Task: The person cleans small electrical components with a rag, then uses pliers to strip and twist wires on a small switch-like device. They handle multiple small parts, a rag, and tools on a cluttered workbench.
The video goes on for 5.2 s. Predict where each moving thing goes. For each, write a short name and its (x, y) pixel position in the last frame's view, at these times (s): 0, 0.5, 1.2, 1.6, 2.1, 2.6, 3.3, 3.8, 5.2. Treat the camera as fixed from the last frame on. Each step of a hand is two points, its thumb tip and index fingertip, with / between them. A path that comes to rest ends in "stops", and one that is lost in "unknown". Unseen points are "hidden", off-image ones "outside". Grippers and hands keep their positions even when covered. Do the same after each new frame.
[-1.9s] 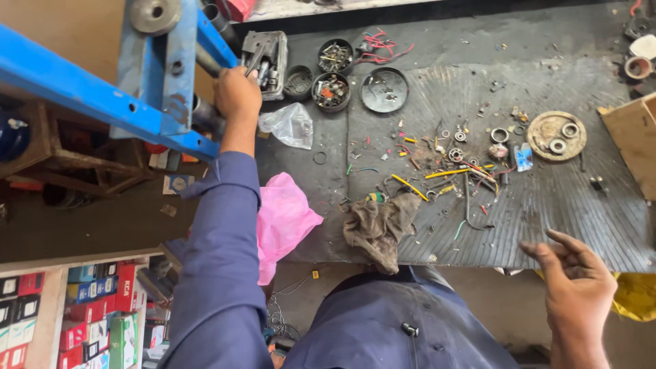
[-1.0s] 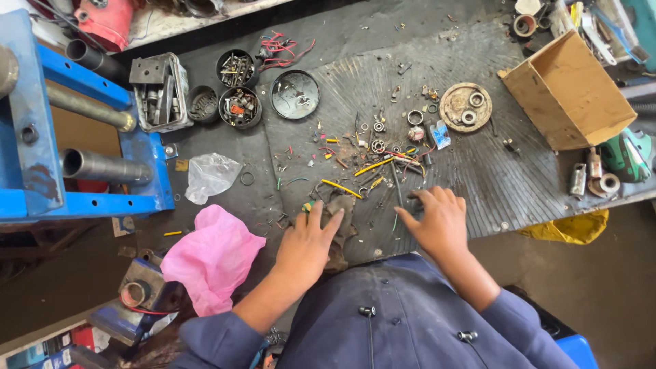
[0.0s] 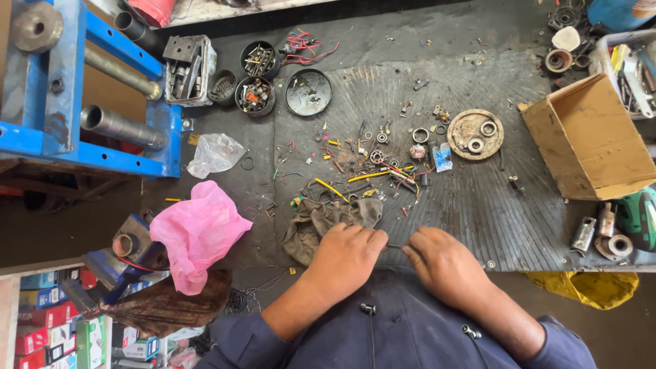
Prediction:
green wire with grey sleeve: (395, 246) (383, 246) (360, 247) (252, 80) (265, 49) (295, 40) stops
thin yellow and red wire: (403, 177) (403, 177) (403, 177) (403, 177) (403, 177) (349, 125) (343, 142) (355, 153) (354, 163)
short off-white wire sleeve: hidden hidden hidden hidden hidden hidden (351, 152) (340, 151) (338, 165)
left hand: (382, 249)/(381, 244) (295, 318)/(279, 305) (254, 227)/(252, 223) (223, 68)/(217, 58) (280, 43)/(287, 30) (318, 186)/(312, 172) (335, 156)/(335, 117) (328, 141)/(333, 138) (337, 150)/(342, 153)
right hand: (405, 252)/(411, 247) (320, 309)/(361, 304) (313, 225)/(325, 221) (348, 183)/(355, 151) (378, 175)/(383, 146) (353, 140)/(360, 123) (358, 154)/(361, 150) (374, 147)/(363, 152) (364, 153)/(351, 160)

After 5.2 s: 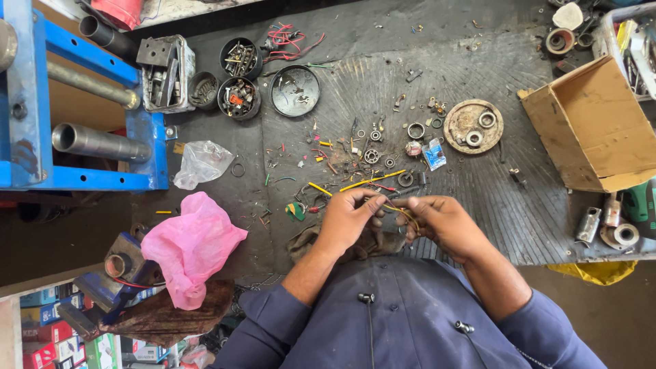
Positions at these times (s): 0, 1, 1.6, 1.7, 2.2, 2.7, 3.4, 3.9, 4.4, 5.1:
thin yellow and red wire: (400, 211) (410, 209) (401, 207) (396, 205) (397, 223) (393, 204) (386, 200) (370, 193) (322, 197) hidden
left hand: (381, 199)/(385, 199) (385, 232)/(399, 212) (381, 221)/(385, 204) (374, 215)/(379, 198) (380, 234)/(383, 225) (357, 239)/(356, 230) (350, 225)/(349, 211) (344, 210)/(357, 202) (290, 185)/(300, 194) (291, 129)/(294, 116)
right hand: (412, 203)/(394, 206) (418, 195)/(415, 203) (415, 200)/(416, 210) (411, 196)/(405, 206) (409, 225)/(410, 211) (390, 195)/(384, 207) (390, 216)/(382, 221) (365, 209)/(369, 204) (304, 246)/(305, 227) (356, 293)/(364, 276)

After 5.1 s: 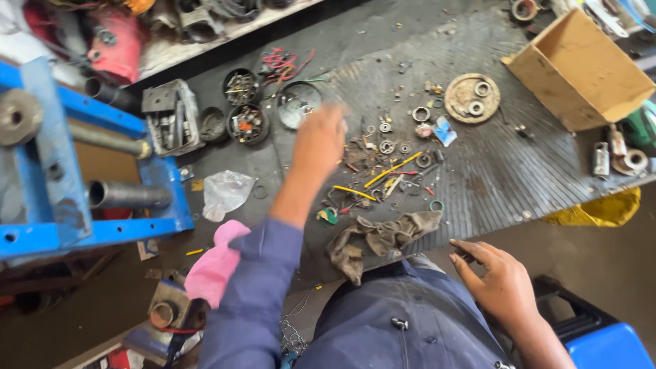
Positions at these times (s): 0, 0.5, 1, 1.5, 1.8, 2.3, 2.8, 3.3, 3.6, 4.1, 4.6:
long yellow wire sleeve: (393, 169) (393, 169) (409, 170) (412, 167) (391, 153) (425, 189) (431, 164) (359, 159) (332, 167) (374, 179) (346, 195)
short off-white wire sleeve: (393, 187) (393, 187) (393, 187) (393, 187) (393, 187) (412, 187) (432, 187) (382, 184) hidden hidden hidden
small black plastic part: (439, 156) (439, 156) (439, 156) (439, 156) (439, 156) (439, 156) (439, 156) (442, 154) (444, 152) (455, 175) hidden
left hand: (344, 123)/(344, 111) (386, 196)/(379, 186) (411, 182)/(406, 174) (410, 180)/(409, 173) (398, 179)/(392, 159) (423, 186)/(421, 180) (445, 190)/(454, 178) (402, 173)/(400, 168) (369, 172)/(372, 186) (413, 184)/(416, 189) (394, 198)/(396, 200)
right hand: (454, 260)/(454, 244) (436, 229)/(439, 213) (451, 172)/(439, 157) (471, 176)/(469, 167) (484, 168)/(476, 156) (490, 178)/(475, 148) (460, 195)/(455, 188) (474, 160)/(469, 145) (471, 152)/(464, 134) (500, 163)/(484, 145) (587, 261)/(584, 258)

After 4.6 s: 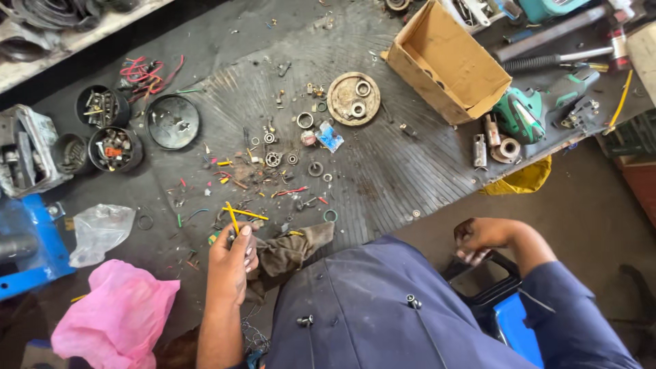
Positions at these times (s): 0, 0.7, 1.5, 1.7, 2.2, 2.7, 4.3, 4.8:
long yellow wire sleeve: (233, 217) (235, 213) (274, 181) (275, 204) (282, 198) (282, 196) (259, 164) (265, 168)
left hand: (249, 230)/(255, 230) (249, 224)/(251, 223) (298, 191)/(296, 180) (306, 214)/(315, 203) (308, 210)/(316, 206) (307, 207)/(312, 202) (277, 165)/(287, 168) (280, 171)/(290, 175)
right hand: (455, 255)/(456, 251) (432, 248)/(436, 248) (335, 201)/(329, 181) (324, 207)/(315, 181) (319, 214)/(313, 189) (315, 212)/(308, 190) unknown

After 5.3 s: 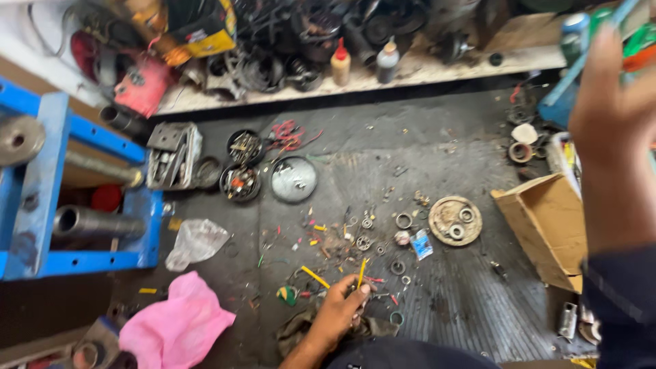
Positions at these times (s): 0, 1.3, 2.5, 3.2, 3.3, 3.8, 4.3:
dirty grey-brown rag: (328, 330) (304, 354) (316, 356) (390, 362) (383, 361) (376, 366) outside
long yellow wire sleeve: (362, 273) hidden outside outside outside outside (260, 346)
left hand: (366, 288)/(371, 291) (315, 344)/(327, 347) outside/(263, 354) outside outside outside (274, 346)/(286, 347)

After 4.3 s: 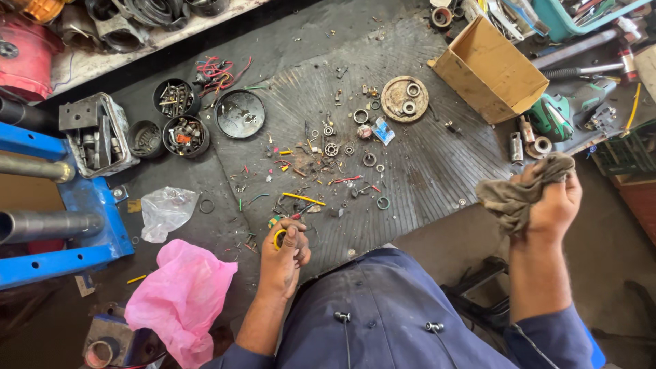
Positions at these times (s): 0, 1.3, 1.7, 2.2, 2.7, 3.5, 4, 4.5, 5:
dirty grey-brown rag: (521, 193) (486, 158) stops
pink plastic bag: (181, 297) (181, 297) (181, 297) (181, 297) (181, 297) (181, 297) (181, 297) (181, 297) (201, 284)
long yellow wire sleeve: (279, 237) (377, 199) (369, 230) (272, 318) outside (227, 365) (286, 298) outside (182, 363)
small switch-like device: hidden (443, 185) (414, 220) (308, 303) hidden hidden hidden hidden hidden
left hand: (292, 229)/(302, 232) (397, 190)/(403, 191) (401, 228)/(400, 217) (305, 317)/(300, 295) outside (205, 355)/(235, 351) (263, 287)/(302, 264) (142, 353)/(153, 346) (194, 355)/(201, 341)
right hand: (552, 163)/(542, 175) (444, 187)/(445, 177) (410, 218)/(415, 215) (309, 306)/(296, 304) outside/(231, 363) outside/(300, 354) (367, 303)/(359, 283) (331, 306)/(319, 290) (227, 336)/(224, 320)

